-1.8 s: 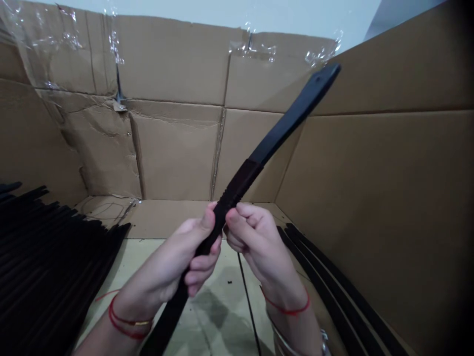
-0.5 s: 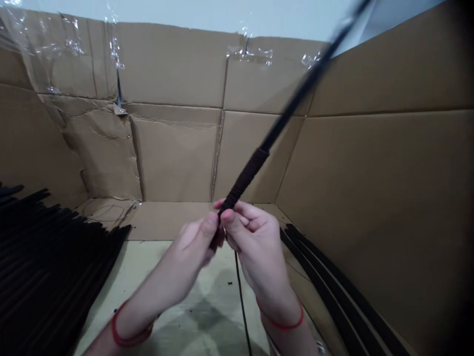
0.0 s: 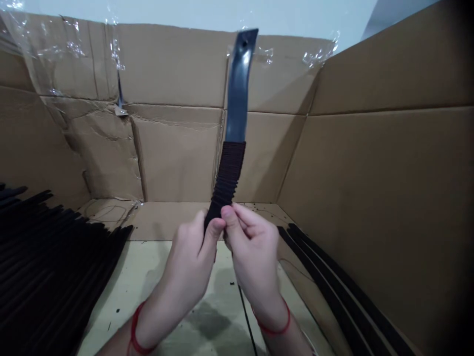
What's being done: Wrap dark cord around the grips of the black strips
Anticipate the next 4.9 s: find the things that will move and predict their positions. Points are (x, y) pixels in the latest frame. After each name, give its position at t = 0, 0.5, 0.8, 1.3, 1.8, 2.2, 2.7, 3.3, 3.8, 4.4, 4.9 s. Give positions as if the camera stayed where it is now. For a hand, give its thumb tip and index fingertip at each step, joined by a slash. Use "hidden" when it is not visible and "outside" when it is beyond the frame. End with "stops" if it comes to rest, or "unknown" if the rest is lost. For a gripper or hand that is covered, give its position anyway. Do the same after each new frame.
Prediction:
curved black strip with wrapped grip: (224, 192) (246, 193) (270, 198) (251, 195) (250, 194) (252, 208) (246, 194) (237, 192) (245, 198) (246, 196) (239, 197)
dark cord: (242, 302) (244, 296) (264, 301) (262, 294) (255, 292) (252, 297) (248, 295) (245, 292) (246, 295) (253, 298) (246, 296)
left hand: (215, 211)/(216, 246) (236, 223)/(235, 246) (252, 238)/(248, 264) (223, 214)/(228, 257) (224, 220)/(221, 253) (237, 253)/(219, 273) (216, 209)/(214, 243) (228, 222)/(224, 252) (215, 206)/(227, 254) (227, 223)/(228, 255) (221, 212)/(226, 245)
right hand: (225, 204)/(224, 230) (239, 196)/(236, 209) (273, 192)/(278, 223) (248, 201)/(230, 198) (244, 202)/(230, 200) (246, 216)/(228, 209) (242, 205)/(228, 207) (237, 203)/(222, 203) (231, 207)/(231, 228) (225, 210)/(220, 216) (229, 203)/(227, 219)

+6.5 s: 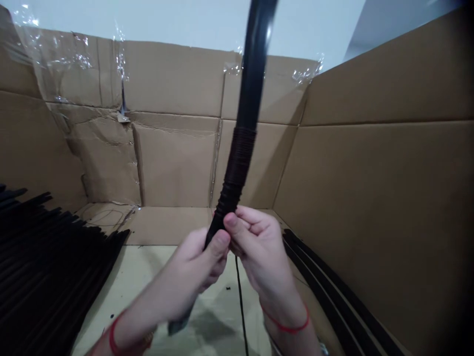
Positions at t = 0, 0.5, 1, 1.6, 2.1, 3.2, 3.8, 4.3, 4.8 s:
curved black strip with wrapped grip: (231, 193) (245, 188) (252, 184) (278, 199) (271, 205) (254, 193) (253, 189) (268, 194) (242, 187)
dark cord: (241, 300) (241, 295) (246, 305) (273, 300) (271, 306) (245, 299) (245, 293) (240, 292) (242, 296)
left hand: (226, 222)/(224, 253) (225, 222)/(221, 236) (218, 214)/(219, 242) (248, 235)/(249, 270) (226, 229)/(229, 289) (221, 217)/(208, 241) (210, 206)/(207, 241) (222, 216)/(209, 232) (224, 222)/(217, 242)
right hand: (221, 211)/(220, 222) (225, 207)/(219, 208) (221, 209)/(219, 205) (281, 194)/(286, 227) (274, 214)/(245, 200) (245, 197)/(238, 206) (240, 198)/(235, 217) (240, 201)/(231, 198) (233, 200)/(224, 213)

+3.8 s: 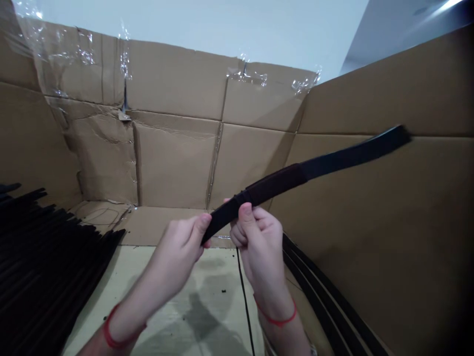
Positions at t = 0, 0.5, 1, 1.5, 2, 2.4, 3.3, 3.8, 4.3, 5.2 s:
curved black strip with wrapped grip: (254, 194) (268, 199) (243, 192) (253, 190) (252, 192) (242, 190) (241, 198) (264, 199) stops
dark cord: (244, 296) (240, 295) (242, 298) (239, 298) (246, 301) (242, 299) (239, 302) (264, 305) (256, 300) (257, 303)
left hand: (211, 209)/(206, 243) (222, 220)/(209, 235) (225, 225)/(216, 245) (218, 215)/(211, 242) (226, 229)/(215, 240) (232, 235)/(223, 243) (211, 212)/(214, 255) (233, 224)/(231, 267) (240, 244)/(224, 266) (229, 228)/(217, 256)
right hand: (241, 203)/(236, 221) (242, 205)/(232, 202) (235, 204)/(224, 216) (237, 203)/(230, 214) (236, 207)/(228, 207) (235, 208)/(218, 213) (223, 221)/(210, 219) (260, 203)/(247, 205) (252, 207)/(231, 210) (254, 213)/(230, 208)

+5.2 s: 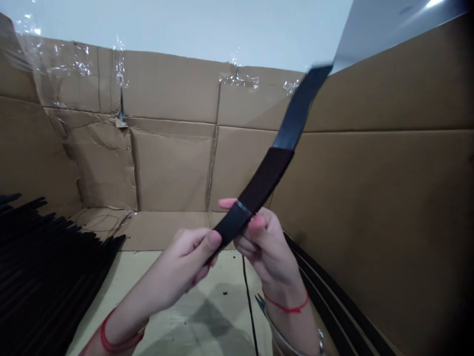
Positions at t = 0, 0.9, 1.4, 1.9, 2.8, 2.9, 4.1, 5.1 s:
curved black strip with wrapped grip: (253, 197) (234, 191) (249, 194) (250, 187) (248, 189) (248, 188) (236, 187) (255, 191)
dark cord: (249, 299) (237, 293) (242, 292) (245, 294) (252, 299) (243, 299) (245, 310) (256, 291)
left hand: (223, 227)/(213, 256) (209, 209)/(208, 241) (219, 226)/(214, 255) (216, 221)/(211, 246) (217, 221)/(213, 250) (223, 224)/(210, 234) (224, 228)/(215, 248) (230, 238)/(221, 265)
right hand: (244, 211)/(223, 208) (222, 202)/(216, 201) (233, 204)/(227, 212) (236, 201)/(230, 210) (231, 200)/(220, 207) (236, 200)/(221, 202) (224, 204)/(219, 212) (255, 203)/(230, 205)

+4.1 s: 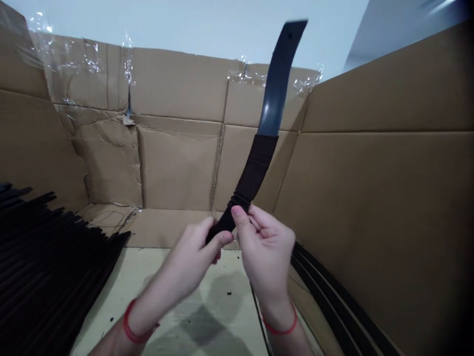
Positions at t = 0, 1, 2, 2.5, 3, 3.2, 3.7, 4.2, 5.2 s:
curved black strip with wrapped grip: (247, 187) (268, 191) (260, 191) (260, 188) (265, 188) (258, 183) (260, 184) (267, 185) (269, 189)
dark cord: (258, 314) (270, 296) (263, 303) (259, 304) (261, 295) (253, 294) (255, 308) (259, 307) (263, 300)
left hand: (234, 229)/(223, 248) (241, 239)/(231, 266) (230, 226)/(221, 253) (237, 224)/(229, 250) (228, 222)/(225, 247) (226, 220)/(219, 250) (220, 212)/(219, 242) (229, 221)/(228, 254) (242, 246)/(238, 252)
right hand: (235, 204)/(229, 212) (268, 204)/(241, 205) (250, 207)/(227, 209) (246, 202)/(233, 211) (238, 206)/(232, 216) (249, 202)/(231, 215) (237, 203)/(234, 217) (234, 207)/(230, 211) (274, 196)/(246, 207)

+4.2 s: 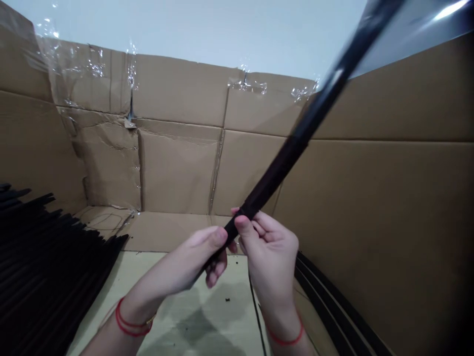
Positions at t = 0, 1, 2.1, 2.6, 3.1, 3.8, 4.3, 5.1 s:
curved black strip with wrapped grip: (264, 190) (267, 194) (258, 193) (262, 189) (256, 199) (252, 195) (260, 191) (242, 186)
dark cord: (256, 311) (260, 305) (252, 301) (254, 315) (258, 301) (259, 308) (258, 304) (260, 314)
left hand: (227, 225)/(226, 258) (240, 250)/(235, 256) (219, 217)/(226, 256) (225, 226)/(220, 250) (237, 234)/(227, 254) (219, 217)/(230, 258) (240, 237)/(242, 249) (226, 223)/(222, 242)
right hand: (233, 211)/(228, 215) (271, 201)/(244, 211) (238, 207)/(226, 212) (236, 209)/(231, 215) (233, 211)/(221, 216) (244, 211)/(224, 215) (257, 205)/(238, 209) (234, 207)/(241, 234)

